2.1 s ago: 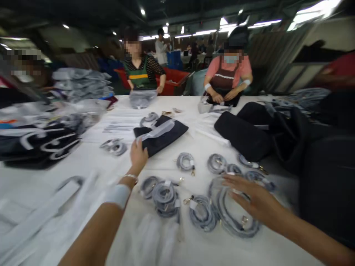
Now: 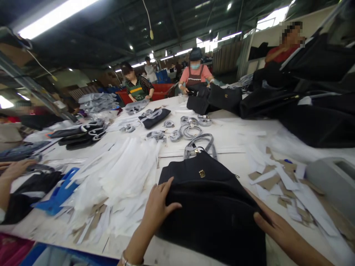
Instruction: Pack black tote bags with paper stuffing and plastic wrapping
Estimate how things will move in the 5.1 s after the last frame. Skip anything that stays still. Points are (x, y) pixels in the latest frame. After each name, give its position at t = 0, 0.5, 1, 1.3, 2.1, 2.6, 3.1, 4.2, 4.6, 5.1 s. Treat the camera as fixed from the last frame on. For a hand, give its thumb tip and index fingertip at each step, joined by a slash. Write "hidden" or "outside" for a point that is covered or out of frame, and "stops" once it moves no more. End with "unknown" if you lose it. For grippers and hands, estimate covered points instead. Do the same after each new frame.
black tote bag with gold clasp: (208, 207) (220, 228) (223, 243) (236, 257) (238, 241) (236, 234) (242, 215) (239, 225) (240, 228) (238, 226)
left hand: (178, 203)/(174, 181) (175, 221)/(170, 216) (176, 225)/(174, 228) (192, 204)/(192, 192) (236, 175)/(225, 177) (229, 170)/(221, 153) (240, 224)/(229, 196) outside/(257, 233) outside/(271, 239) outside/(278, 258)
right hand: (249, 211)/(243, 186) (277, 239)/(271, 201) (283, 263)/(272, 234) outside (260, 201)/(248, 180) (236, 180)/(231, 177) (234, 169)/(236, 172) (227, 169)/(228, 173) (229, 171)/(228, 170) (241, 197)/(236, 197)

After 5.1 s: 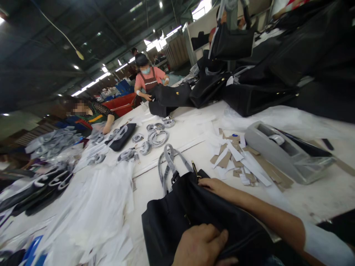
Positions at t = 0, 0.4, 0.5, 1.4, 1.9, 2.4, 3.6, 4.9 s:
black tote bag with gold clasp: (200, 220) (197, 228) (195, 230) (190, 230) (176, 234) (170, 216) (161, 196) (168, 192)
left hand: outside/(230, 234) outside/(234, 242) outside/(235, 244) outside/(207, 260) outside/(167, 263) (168, 251)/(170, 247) (146, 228)/(138, 211) (161, 175)/(164, 174)
right hand: (201, 189)/(199, 190) (194, 172)/(190, 182) (189, 178)/(189, 171) (246, 263)/(222, 239) unknown

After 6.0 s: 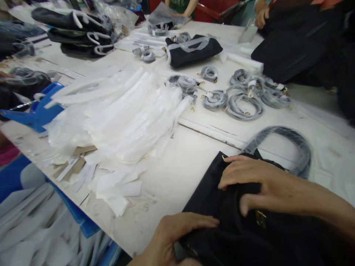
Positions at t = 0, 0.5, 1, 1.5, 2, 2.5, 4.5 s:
black tote bag with gold clasp: (255, 222) (260, 224) (258, 223) (259, 217) (253, 214) (259, 224) outside
left hand: outside/(218, 225) (205, 257)/(219, 234) outside/(212, 240) (210, 247)/(213, 240) (205, 250)/(210, 231) outside/(225, 232) outside
right hand: (239, 217)/(222, 189) (240, 215)/(224, 198) (197, 182)/(201, 180) (207, 181)/(209, 168) (209, 163)/(214, 158) (200, 156)/(207, 155) outside

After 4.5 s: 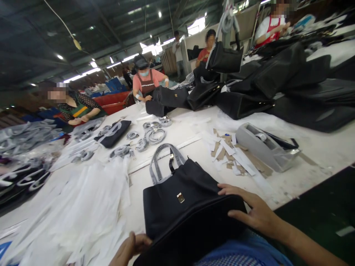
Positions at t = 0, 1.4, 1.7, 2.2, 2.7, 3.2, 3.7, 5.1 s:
black tote bag with gold clasp: (189, 208) (192, 208) (191, 214) (191, 217) (185, 201) (182, 191) (177, 183) (190, 195)
left hand: (148, 224)/(152, 252) (159, 242)/(157, 231) (156, 230)/(151, 228) (180, 218)/(175, 203) (167, 189)/(165, 180) (164, 183)/(165, 180) (160, 181)/(164, 179) (180, 206)/(180, 185)
right hand: (229, 214)/(222, 195) (222, 196)/(224, 191) (219, 191)/(222, 188) (180, 181)/(174, 176) (172, 178)/(171, 175) (163, 174)/(164, 175) (169, 176)/(170, 176) (161, 163)/(164, 162)

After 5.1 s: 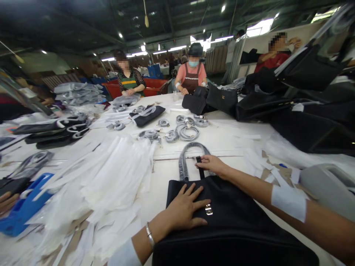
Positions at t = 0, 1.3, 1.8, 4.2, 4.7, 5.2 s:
black tote bag with gold clasp: (225, 222) (234, 239) (220, 231) hidden hidden (212, 216)
left hand: (209, 228)/(212, 202) (224, 259)/(214, 220) (209, 206)/(195, 198) (155, 235)/(161, 226) (117, 223)/(118, 213) (136, 260)/(136, 247)
right hand: (195, 166)/(196, 165) (196, 161)/(197, 162) (198, 155)/(202, 153) unknown

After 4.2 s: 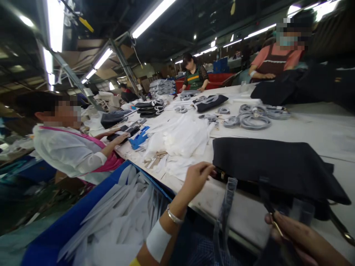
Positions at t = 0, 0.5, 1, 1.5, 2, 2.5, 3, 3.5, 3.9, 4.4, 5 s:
black tote bag with gold clasp: hidden hidden (275, 170) (271, 166) (270, 165) (271, 165) (271, 165) (270, 165) stops
small white protective sleeve: hidden hidden (196, 178) (220, 212) (230, 208) (228, 208) (229, 210) (237, 215) (237, 219) (234, 227) (233, 230)
left hand: (212, 167)/(215, 168) (180, 160)/(181, 156) (198, 170)/(196, 169) (227, 213)/(224, 209) (239, 212)/(243, 212) (235, 215)/(230, 212) (239, 218)/(235, 214) (243, 217)/(243, 220) (243, 222)/(243, 226) (241, 231)/(240, 236) (240, 233)/(242, 241)

